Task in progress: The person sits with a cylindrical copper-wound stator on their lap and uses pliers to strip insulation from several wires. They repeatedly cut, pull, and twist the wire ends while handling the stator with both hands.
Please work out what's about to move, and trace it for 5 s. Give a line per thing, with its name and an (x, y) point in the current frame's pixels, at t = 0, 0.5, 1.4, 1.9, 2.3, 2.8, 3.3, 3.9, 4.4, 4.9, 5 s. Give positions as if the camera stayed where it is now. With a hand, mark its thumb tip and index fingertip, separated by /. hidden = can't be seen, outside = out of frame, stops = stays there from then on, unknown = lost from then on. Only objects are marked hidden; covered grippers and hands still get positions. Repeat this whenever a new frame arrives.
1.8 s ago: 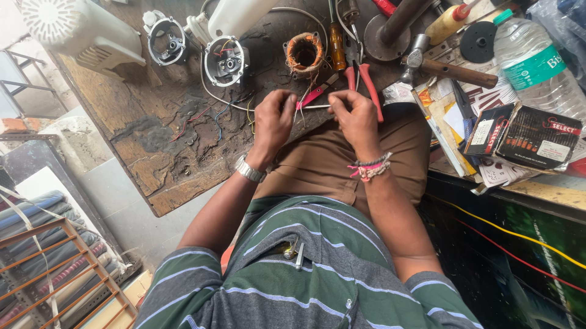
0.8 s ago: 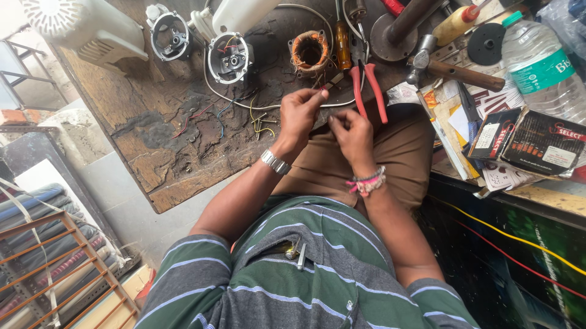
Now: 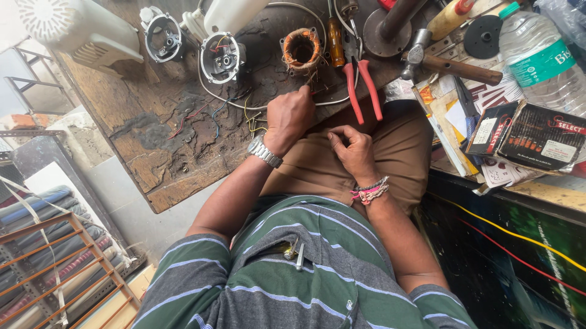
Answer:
pink-handled utility knife: (324, 101) (333, 113) (327, 88) (325, 93) (330, 86) (330, 89) (328, 80) (323, 83) (326, 88) (326, 101) (333, 113)
left hand: (307, 97)/(304, 100) (327, 118)/(327, 108) (277, 86)/(315, 84) (279, 92)/(315, 92) (274, 86)/(317, 84) (276, 85)/(320, 83) (274, 82)/(317, 78) (268, 87)/(311, 80) (267, 90)/(310, 86) (273, 96)/(313, 97) (277, 95)/(309, 94)
right hand: (330, 135)/(331, 133) (336, 133)/(343, 114) (329, 88)/(326, 81) (329, 94)/(323, 89) (333, 85)/(331, 80) (334, 90)/(330, 84) (330, 81)/(328, 75) (327, 86)/(324, 80) (329, 91)/(327, 84) (329, 103)/(329, 98) (330, 97)/(333, 91)

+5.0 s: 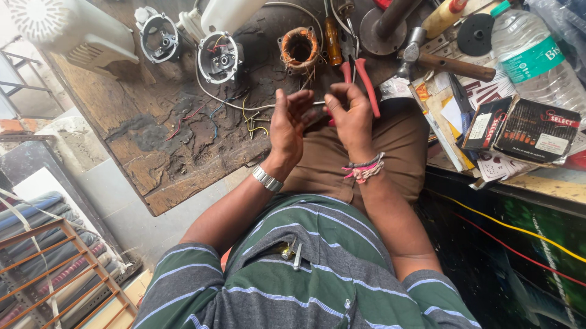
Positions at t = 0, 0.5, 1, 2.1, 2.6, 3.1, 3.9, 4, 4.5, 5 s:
pink-handled utility knife: (331, 111) (316, 98) (316, 99) (329, 92) (324, 86) (326, 86) (322, 91) (323, 92) (326, 92) (324, 77)
left hand: (275, 95)/(307, 93) (284, 86)/(310, 79) (287, 89)/(310, 83) (271, 90)/(312, 92) (272, 84)/(318, 84) (271, 84)/(314, 84) (281, 82)/(315, 76) (280, 83)/(315, 78) (273, 85)/(311, 88) (272, 81)/(317, 77)
right hand: (328, 96)/(331, 90) (318, 86)/(317, 82) (316, 92)/(315, 85) (334, 92)/(328, 87) (333, 89)/(325, 83) (331, 90)/(324, 84) (323, 85)/(321, 78) (324, 88)/(321, 79) (327, 93)/(324, 85) (336, 82)/(325, 72)

